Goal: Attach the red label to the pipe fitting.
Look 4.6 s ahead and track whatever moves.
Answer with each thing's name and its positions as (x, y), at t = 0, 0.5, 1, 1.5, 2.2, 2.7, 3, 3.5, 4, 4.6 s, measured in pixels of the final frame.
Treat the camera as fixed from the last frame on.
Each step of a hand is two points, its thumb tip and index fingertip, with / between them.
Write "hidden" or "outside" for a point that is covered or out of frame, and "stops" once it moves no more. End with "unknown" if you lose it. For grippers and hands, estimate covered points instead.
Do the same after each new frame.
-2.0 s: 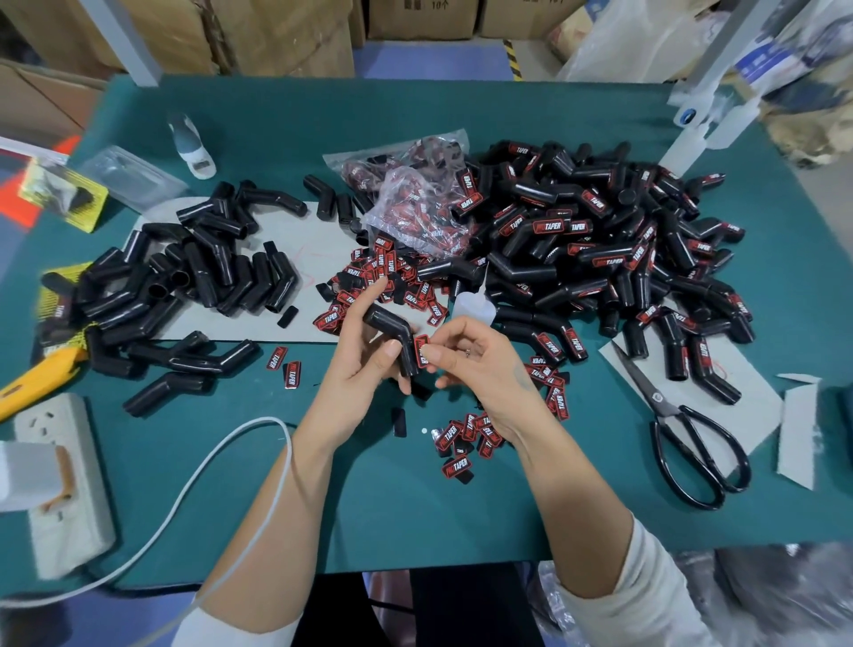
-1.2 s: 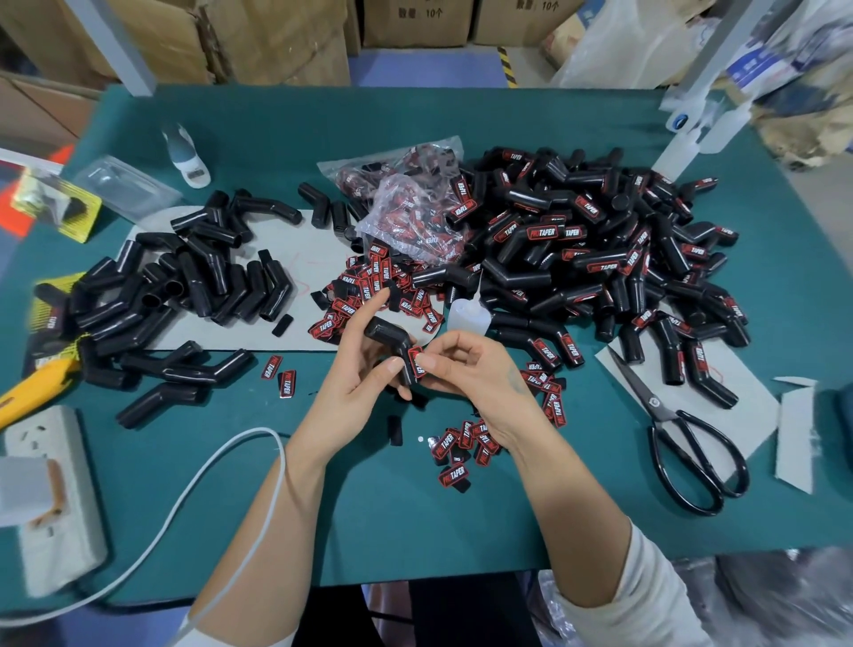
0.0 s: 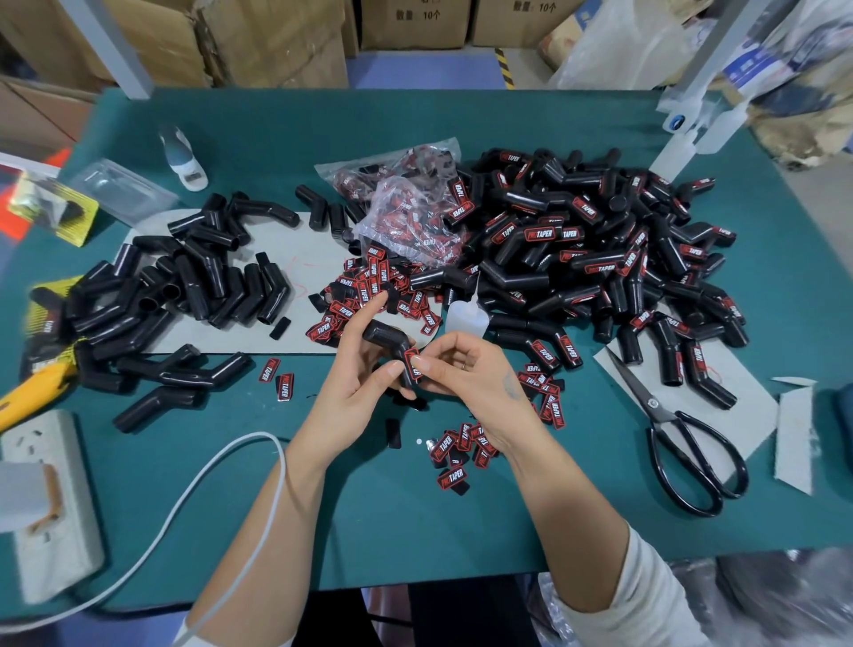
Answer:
black angled pipe fitting: (397, 344) (397, 345) (397, 345) (397, 345) (397, 345) (376, 335) (372, 334) (386, 343) stops
red label with white lettering: (413, 365) (413, 366) (413, 365) (413, 365) (412, 365) (400, 349) (392, 345) (410, 347) stops
left hand: (400, 355)/(381, 294) (399, 358)/(382, 295) (401, 360)/(385, 297) (403, 361)/(383, 299) (403, 360)/(385, 299) (396, 346)/(354, 287) (385, 345)/(347, 291) (404, 352)/(386, 320) (404, 354)/(392, 323) (398, 351)/(389, 327)

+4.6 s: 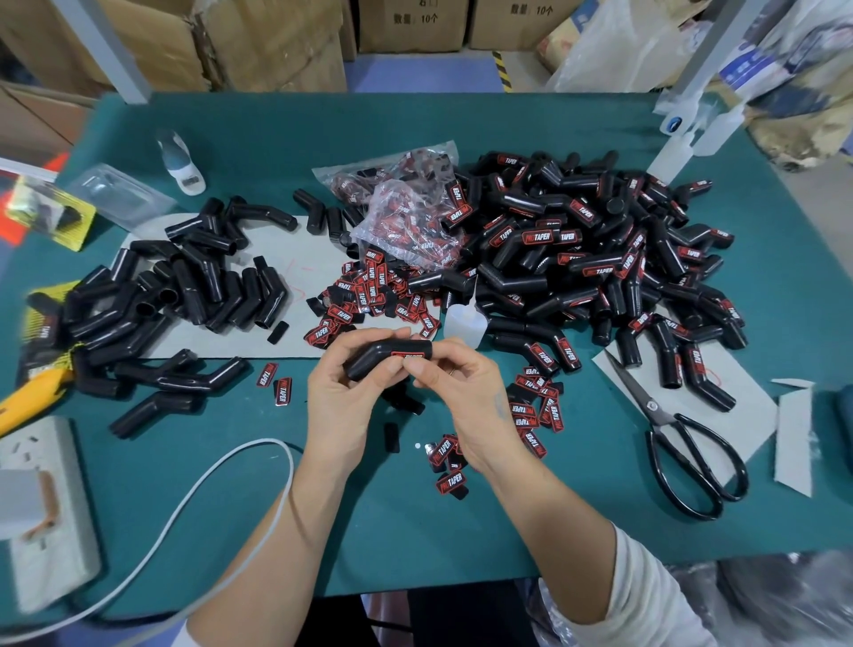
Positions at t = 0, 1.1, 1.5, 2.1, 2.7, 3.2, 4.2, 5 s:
left hand: (396, 355)/(387, 331) (397, 356)/(389, 333) (395, 357)/(375, 334) (384, 354)/(382, 338) (385, 355)/(396, 343) (393, 357)/(405, 346) (393, 365)/(400, 354) (396, 367)/(399, 357)

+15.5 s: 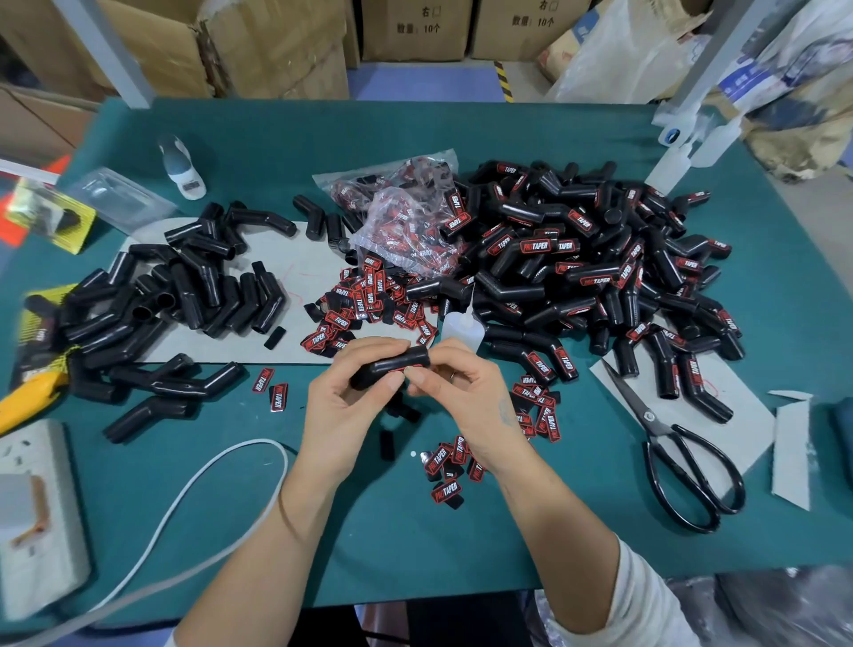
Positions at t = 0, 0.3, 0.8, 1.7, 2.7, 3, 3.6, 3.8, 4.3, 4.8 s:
right hand: (413, 374)/(409, 361) (409, 376)/(407, 364) (406, 377)/(404, 368) (404, 376)/(401, 367) (409, 373)/(402, 367) (412, 372)/(403, 368) (417, 362)/(403, 363) (420, 355)/(412, 373) (421, 356)/(404, 386) (419, 356)/(412, 398)

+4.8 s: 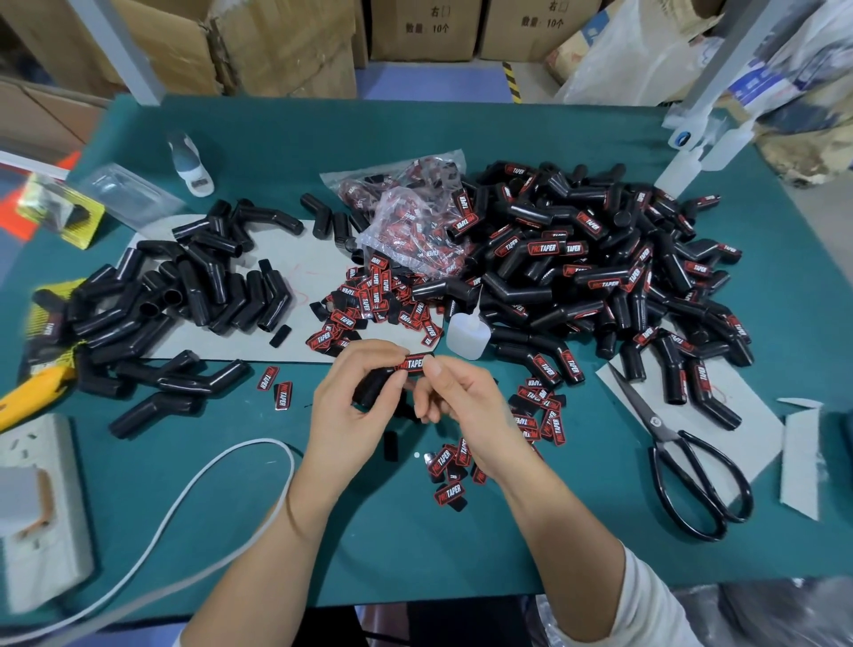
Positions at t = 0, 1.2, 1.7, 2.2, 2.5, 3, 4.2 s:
black angled pipe fitting: (389, 368) (393, 363) (388, 365) (448, 381) (542, 339) (566, 297) (540, 296)
red label with white lettering: (413, 363) (412, 363) (403, 365) (467, 384) (570, 344) (593, 303) (563, 301)
left hand: (399, 371)/(404, 362) (393, 369)/(401, 354) (396, 369)/(399, 355) (456, 385)/(461, 373) (498, 390)/(509, 345) (472, 390)/(499, 373) (464, 378)/(485, 362)
right hand: (424, 357)/(417, 398) (419, 367)/(410, 392) (413, 370)/(434, 352) (471, 392)/(475, 368) (572, 359)/(584, 337) (596, 319)/(608, 301) (570, 311)/(583, 299)

